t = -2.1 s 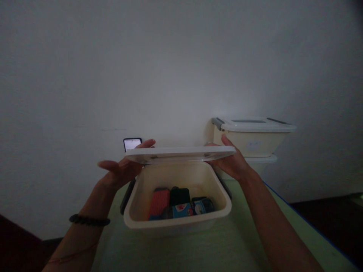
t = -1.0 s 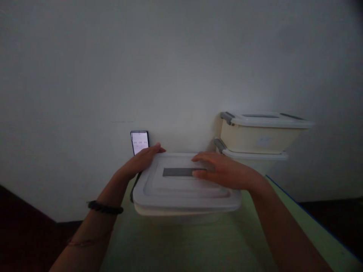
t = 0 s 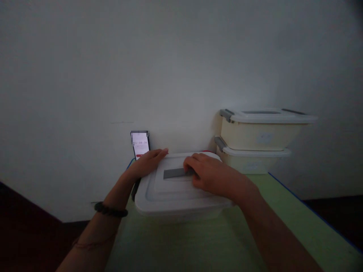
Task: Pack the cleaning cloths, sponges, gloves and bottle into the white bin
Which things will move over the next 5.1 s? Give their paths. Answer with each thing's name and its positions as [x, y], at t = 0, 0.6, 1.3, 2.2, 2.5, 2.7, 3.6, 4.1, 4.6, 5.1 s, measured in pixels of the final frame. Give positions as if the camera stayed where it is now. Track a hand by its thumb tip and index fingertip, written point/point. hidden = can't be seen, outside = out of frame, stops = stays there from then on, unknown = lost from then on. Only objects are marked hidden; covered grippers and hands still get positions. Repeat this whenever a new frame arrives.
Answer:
white plastic bin with sponges: [183, 218] [183, 218] [188, 216] [194, 211] stops
white lid with grey handle: [185, 181] [192, 177] [191, 181] [187, 182] [193, 182] [193, 182] [192, 176] [194, 178] [195, 178] [192, 179]
left hand: [169, 150]/[170, 159] [162, 144]/[168, 155] [169, 156]/[165, 164] [168, 154]/[166, 162] [172, 152]/[170, 160] [172, 152]/[171, 159] [162, 164]/[159, 167] [151, 170]/[157, 163] [156, 169]/[158, 163] [177, 161]/[172, 151]
right hand: [196, 176]/[186, 172] [202, 173]/[189, 164] [200, 160]/[196, 158] [198, 158]/[193, 158] [202, 159]/[197, 158] [203, 159]/[198, 158] [209, 160]/[206, 151] [208, 159]/[205, 151] [207, 159]/[203, 152] [217, 160]/[211, 153]

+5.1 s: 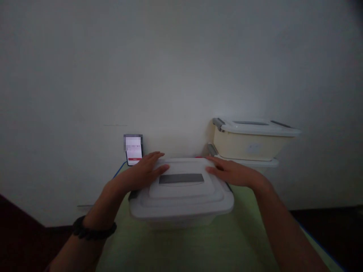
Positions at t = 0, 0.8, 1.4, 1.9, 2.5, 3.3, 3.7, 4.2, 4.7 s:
white plastic bin with sponges: [180, 222] [181, 222] [181, 223] [181, 223] [181, 224] [181, 224] [181, 224] [181, 224] [192, 208]
white lid with grey handle: [181, 186] [181, 186] [180, 186] [180, 186] [181, 187] [182, 188] [181, 188] [180, 189] [192, 181]
left hand: [167, 167]/[164, 156] [171, 168]/[168, 159] [172, 168]/[169, 159] [171, 168]/[169, 159] [169, 176]/[173, 172] [177, 188]/[182, 172] [175, 188]/[179, 167] [169, 176]/[168, 159] [152, 154]/[152, 155]
right hand: [207, 169]/[202, 161] [215, 180]/[207, 168] [222, 177]/[209, 162] [219, 176]/[206, 162] [208, 180]/[201, 164] [191, 161]/[192, 168] [185, 171]/[187, 177] [201, 161]/[203, 163] [226, 162]/[217, 166]

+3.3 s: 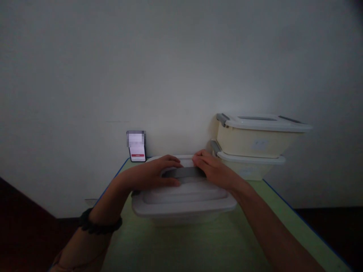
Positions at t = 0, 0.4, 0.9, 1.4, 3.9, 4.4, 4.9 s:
white plastic bin with sponges: [184, 219] [184, 219] [184, 219] [194, 204] [265, 230] stops
white lid with grey handle: [184, 184] [183, 184] [182, 184] [193, 177] [245, 197] stops
empty white plastic bin with label: [258, 142] [258, 142] [258, 142] [258, 142] [251, 142] [264, 110] [295, 88]
white lid with grey handle: [262, 122] [262, 122] [262, 122] [262, 122] [264, 117] [288, 72] outside
white lidded plastic bin with label: [250, 166] [250, 166] [250, 166] [250, 166] [253, 156] [265, 142] [306, 153]
left hand: [179, 184]/[184, 168] [177, 183]/[181, 163] [171, 172]/[170, 155] [154, 149]/[154, 151] [228, 141]/[222, 134] [236, 117]/[227, 108] [253, 96]/[249, 93]
right hand: [194, 157]/[194, 164] [187, 167]/[190, 173] [203, 158]/[205, 160] [229, 158]/[220, 162] [287, 143]/[267, 143] [321, 108]/[288, 112] outside/[336, 94]

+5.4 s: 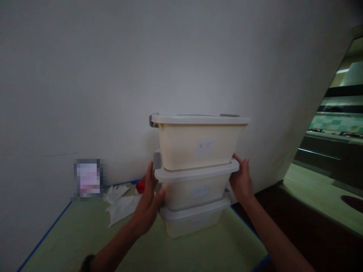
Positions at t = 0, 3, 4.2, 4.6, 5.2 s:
empty white plastic bin with label: [200, 145] [186, 123] [139, 187] [125, 199] [141, 234]
white lid with grey handle: [200, 119] [185, 105] [146, 160] [132, 169] [144, 202]
white lidded plastic bin with label: [196, 187] [190, 153] stops
left hand: [167, 195]/[152, 169] [156, 110]/[168, 106] [93, 170]/[103, 166] [76, 170]/[90, 177] [109, 216]/[117, 203]
right hand: [244, 159]/[227, 152] [223, 108]/[209, 106] [176, 149]/[170, 160] [168, 153]/[166, 174] [171, 184]/[181, 192]

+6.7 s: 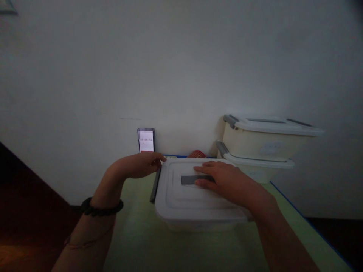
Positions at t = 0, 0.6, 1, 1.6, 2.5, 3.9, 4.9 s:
empty white plastic bin with label: [204, 224] [209, 226] [198, 237] [193, 235] [189, 234] [192, 229] [186, 219]
white lid with grey handle: [201, 189] [204, 190] [185, 195] [186, 195] [183, 195] [188, 192] [183, 197]
left hand: [163, 168]/[168, 169] [193, 175]/[194, 160] [180, 188]/[181, 176] [184, 186]/[181, 176] [180, 185]/[179, 173] [197, 186]/[201, 172] [173, 193]/[178, 172]
right hand: [195, 182]/[194, 172] [238, 174]/[235, 171] [228, 176]/[227, 182] [226, 177]/[224, 180] [225, 177]/[225, 182] [224, 175]/[216, 181] [182, 169]/[189, 180]

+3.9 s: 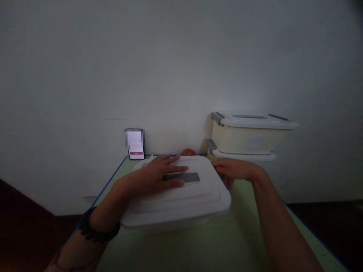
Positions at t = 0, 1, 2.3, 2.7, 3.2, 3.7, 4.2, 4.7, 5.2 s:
empty white plastic bin with label: [177, 226] [169, 217] stops
white lid with grey handle: [177, 190] [170, 196] [174, 183] [174, 182] [173, 181] [174, 184] [184, 166] [187, 171] [217, 153]
left hand: [183, 184]/[189, 169] [160, 192]/[166, 171] [166, 181]/[167, 169] [166, 176]/[167, 170] [168, 175]/[168, 168] [167, 182]/[170, 169] [165, 176]/[167, 144] [171, 178]/[177, 145] [149, 149]/[152, 132]
right hand: [211, 171]/[205, 177] [169, 167]/[177, 178] [189, 143]/[185, 168] [181, 160]/[181, 168] [179, 171]/[177, 169] [177, 177]/[177, 171] [190, 161]/[191, 153] [193, 163]/[194, 155] [218, 147]/[220, 149]

